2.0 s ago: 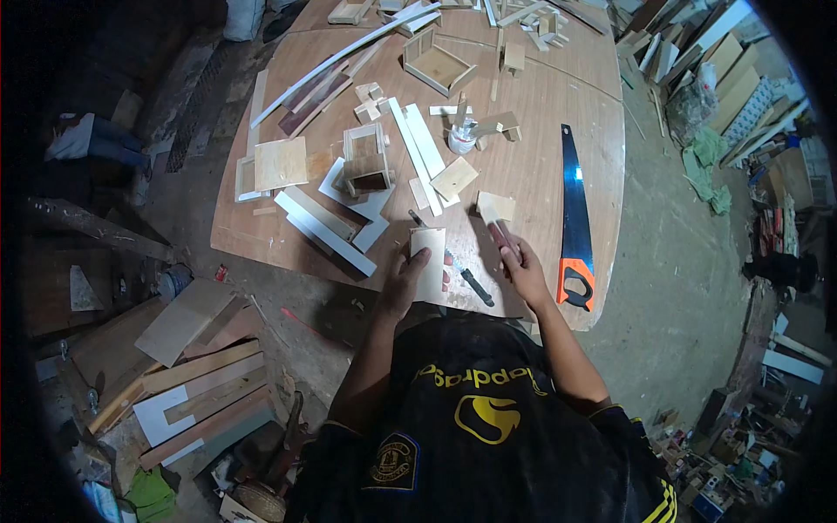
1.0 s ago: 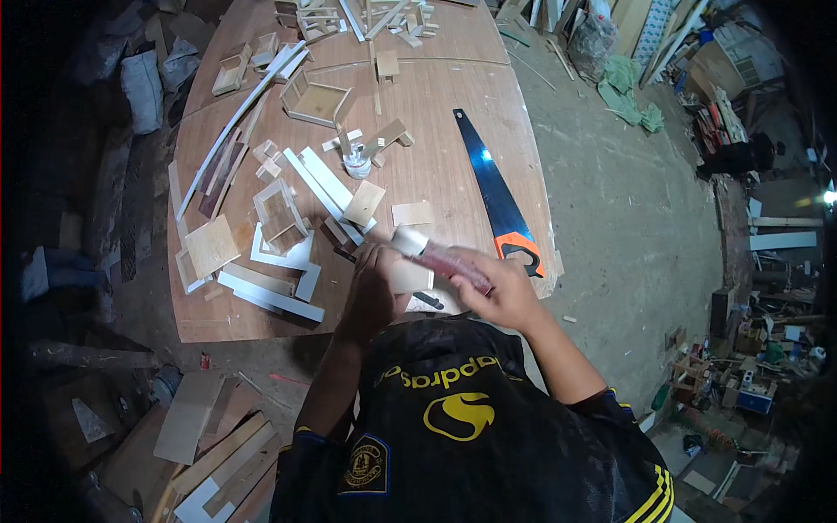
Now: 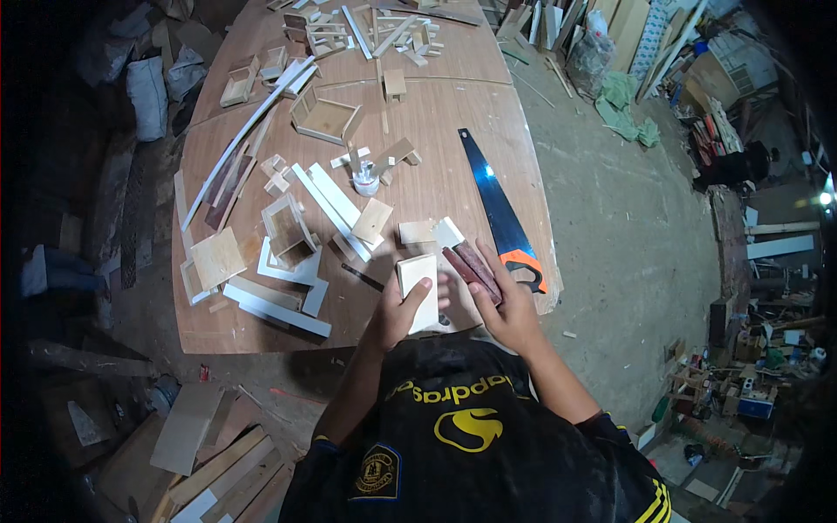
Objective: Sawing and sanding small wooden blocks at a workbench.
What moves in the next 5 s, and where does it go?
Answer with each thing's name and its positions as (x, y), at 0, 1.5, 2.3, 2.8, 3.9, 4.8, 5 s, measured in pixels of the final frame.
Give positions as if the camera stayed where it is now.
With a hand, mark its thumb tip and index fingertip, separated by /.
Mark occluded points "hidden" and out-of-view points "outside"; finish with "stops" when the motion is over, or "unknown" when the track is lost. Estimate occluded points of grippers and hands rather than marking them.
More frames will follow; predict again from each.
pale rectangular wooden block: (418, 290) hidden (523, 396) (527, 399) (492, 302) (479, 273) (464, 253)
sanding stick with maroon sandpaper: (468, 261) (561, 390) (565, 410) (570, 396) (537, 289) (504, 240) (450, 292)
left hand: (423, 274)/(429, 262) (543, 386)/(535, 372) (534, 404)/(524, 381) (525, 410)/(536, 389) (498, 314)/(501, 298) (477, 278)/(483, 266) (464, 265)/(463, 244)
right hand: (475, 288)/(482, 244) (553, 409)/(572, 383) (563, 431)/(573, 403) (566, 416)/(581, 390) (542, 319)/(548, 285) (511, 273)/(507, 236) (481, 320)/(472, 284)

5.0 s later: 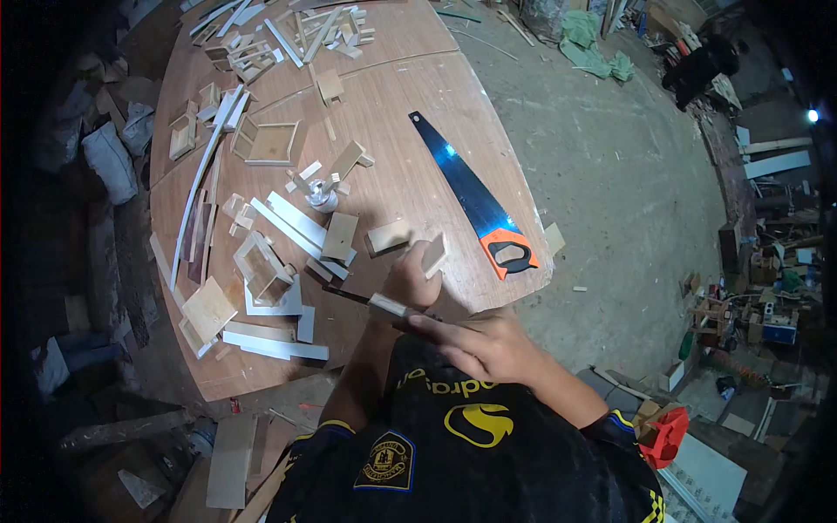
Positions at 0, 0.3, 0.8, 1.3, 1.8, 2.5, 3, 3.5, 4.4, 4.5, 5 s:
pale rectangular wooden block: (434, 256) (429, 257) (446, 300) (461, 334) (533, 355) (588, 392) (565, 384) (528, 344) (414, 295) (412, 295) (357, 310)
sanding stick with maroon sandpaper: (412, 319) (524, 240) (479, 264) (476, 282) (552, 326) (597, 361) (579, 357) (540, 307) (439, 279) (439, 278) (440, 260)
left hand: (437, 269)/(431, 246) (456, 278)/(425, 243) (441, 274)/(453, 266) (448, 288)/(463, 297) (503, 314)/(508, 323) (553, 361)/(541, 365) (532, 356)/(522, 357) (502, 321)/(489, 327) (430, 282)/(426, 282) (426, 286)/(423, 285) (358, 294)/(359, 285)
right hand: (453, 339)/(431, 308) (535, 267)/(540, 223) (486, 290)/(487, 243) (483, 301)/(480, 258) (543, 337)/(550, 306) (585, 372)/(591, 346) (569, 366)/(574, 340) (534, 322)/(530, 293) (460, 305)/(450, 263) (460, 298)/(449, 258) (444, 272)/(447, 243)

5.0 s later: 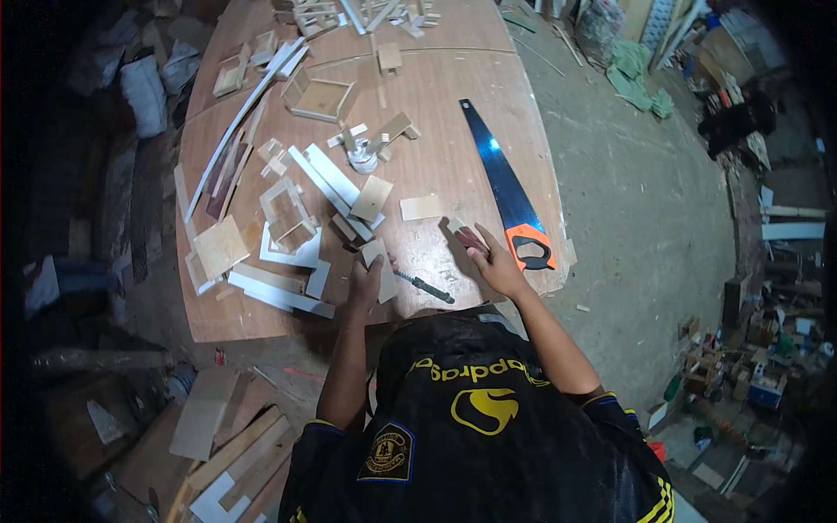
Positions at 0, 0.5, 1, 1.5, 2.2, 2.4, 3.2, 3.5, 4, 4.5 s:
pale rectangular wooden block: (379, 269) (408, 253) (420, 235) stops
tan plywood block with a dark spot: (371, 197) (371, 197) (371, 197) (371, 197) (371, 197) (371, 197) (371, 197) (374, 197) (366, 206) (393, 215)
left hand: (380, 257)/(381, 250) (399, 247)/(398, 248) (407, 242)/(409, 240) (409, 247)/(407, 247) (399, 276)/(348, 286) (409, 271)/(357, 284) (394, 263)/(358, 262) (377, 221)/(347, 198) (371, 227)/(345, 212) (399, 239)/(377, 217)
right hand: (468, 252)/(476, 227) (468, 268)/(472, 244) (494, 283)/(498, 260) (540, 286)/(538, 274) (542, 236)/(554, 223) (545, 236)/(558, 225) (534, 268)/(547, 247) (527, 285)/(531, 262) (523, 279)/(522, 261) (522, 270)/(527, 257)

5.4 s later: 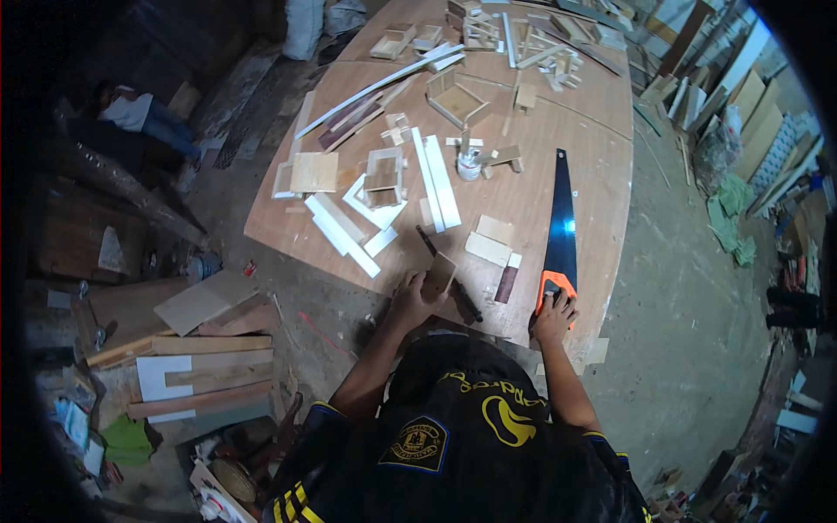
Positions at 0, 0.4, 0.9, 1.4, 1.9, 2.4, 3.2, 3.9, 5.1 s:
tan plywood block with a dark spot: (439, 276) (487, 314) (542, 331) (512, 272) (513, 263) stops
long white-faced wooden strip: (341, 237) (341, 237) (341, 237) (341, 242) (342, 241) (344, 243) (349, 252) (516, 300) (462, 273)
left hand: (444, 295)/(426, 271) (481, 331)/(472, 304) (360, 258)/(354, 254) (345, 232)/(320, 237) (358, 225)/(326, 226) (354, 244)/(324, 240) (360, 269)/(361, 267) (451, 325)/(459, 300) (443, 227)/(440, 220)
right hand: (545, 308)/(551, 297) (492, 326)/(488, 313) (532, 339)/(538, 331) (517, 284)/(523, 275) (521, 297)/(529, 288) (519, 317)/(526, 308) (537, 334)/(537, 328) (534, 302)/(535, 279) (542, 359)/(537, 346)

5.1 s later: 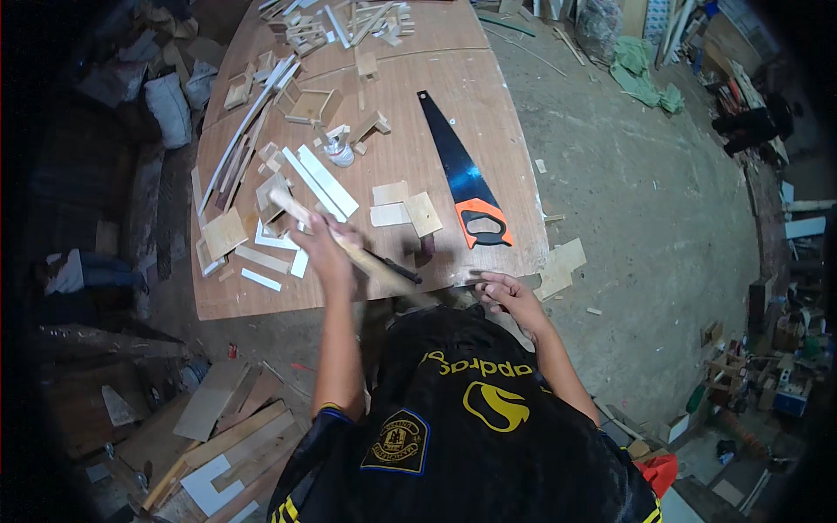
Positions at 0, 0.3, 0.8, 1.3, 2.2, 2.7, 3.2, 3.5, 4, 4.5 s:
pale rectangular wooden block: (390, 214) (390, 214) (390, 214) (385, 221) (347, 207) (381, 222) (421, 238) (493, 230) (513, 237) (555, 207)
long white-faced wooden strip: (351, 247) (321, 242) (309, 303) (300, 270) (333, 221) (359, 226) (376, 228) (398, 226) (444, 229) (422, 207)
left hand: (320, 217)/(319, 213) (322, 241)/(315, 229) (303, 257)/(315, 260) (300, 241)/(305, 237) (339, 235)/(337, 205) (363, 244)/(356, 203) (383, 247)/(378, 206) (405, 239)/(398, 206) (451, 244)/(443, 202) (427, 221)/(415, 179)
right hand: (491, 286)/(482, 277) (473, 272)/(471, 263) (412, 243)/(411, 217) (399, 237)/(395, 209) (365, 238)/(381, 197) (394, 250)/(414, 211) (421, 264)/(453, 213) (472, 246)/(494, 197) (482, 258)/(525, 201) (540, 232)/(519, 198)

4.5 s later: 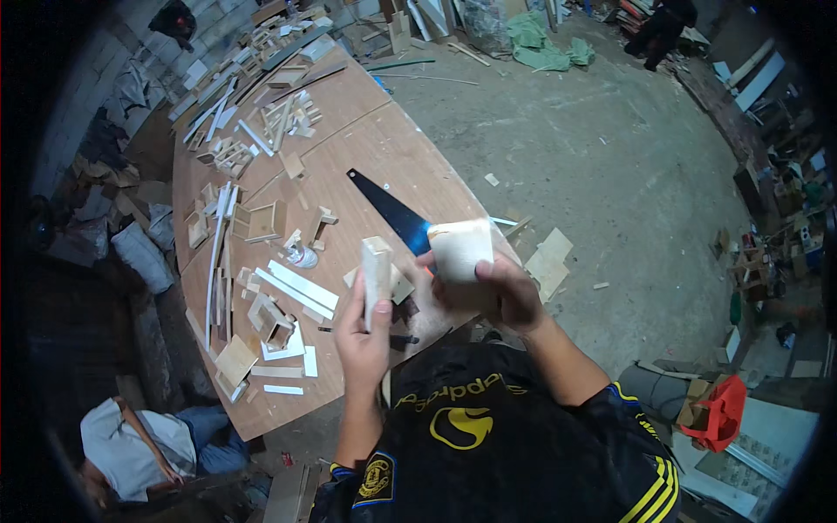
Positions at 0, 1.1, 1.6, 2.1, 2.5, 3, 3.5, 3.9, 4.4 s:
pale rectangular wooden block: (463, 255) (431, 266) (425, 265) (426, 269) (422, 278) (396, 286) (385, 308) (383, 321) (394, 288)
long white-faced wooden strip: (377, 288) (389, 268) (387, 263) (389, 268) (385, 274) (348, 287) (343, 339) (343, 351) (358, 334)
left hand: (384, 299)/(363, 266) (391, 287)/(381, 240) (393, 287)/(379, 239) (394, 292)/(380, 243) (394, 301)/(374, 252) (354, 308)/(339, 266) (332, 332)/(327, 283) (336, 347)/(325, 289) (339, 314)/(345, 271)
right hand: (469, 275)/(445, 251) (446, 274)/(431, 244) (449, 270)/(424, 242) (444, 277)/(424, 246) (435, 286)/(416, 253) (411, 299)/(396, 230) (418, 327)/(402, 271) (425, 334)/(401, 295) (434, 332)/(450, 235)

